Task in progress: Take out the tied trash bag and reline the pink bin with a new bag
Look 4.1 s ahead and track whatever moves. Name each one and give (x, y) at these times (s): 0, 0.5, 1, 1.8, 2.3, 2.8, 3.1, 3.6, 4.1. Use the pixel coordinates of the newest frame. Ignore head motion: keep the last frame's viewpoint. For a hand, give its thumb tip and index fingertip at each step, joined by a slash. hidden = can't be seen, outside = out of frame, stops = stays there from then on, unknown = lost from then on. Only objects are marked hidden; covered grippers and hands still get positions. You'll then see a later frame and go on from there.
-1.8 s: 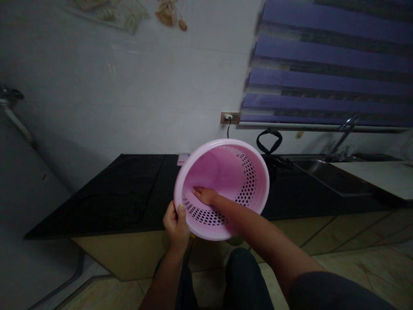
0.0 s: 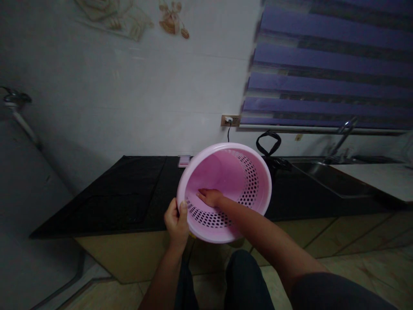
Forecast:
left hand: (184, 200)/(186, 208) (185, 199)/(186, 208) (186, 198)/(186, 208) (186, 198)/(185, 208) (186, 198)/(186, 208) (188, 200)/(186, 212) (190, 200)/(188, 213) (190, 196)/(188, 208) (190, 193)/(186, 205)

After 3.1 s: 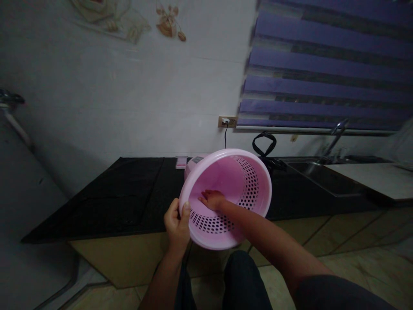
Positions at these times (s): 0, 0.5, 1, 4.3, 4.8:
pink perforated plastic bin: (225, 197) (223, 194) (224, 196) (215, 178) (217, 177)
left hand: (187, 200)/(186, 213) (187, 196)/(185, 208) (187, 193)/(183, 205) (175, 183)/(179, 189) (181, 187)/(183, 190)

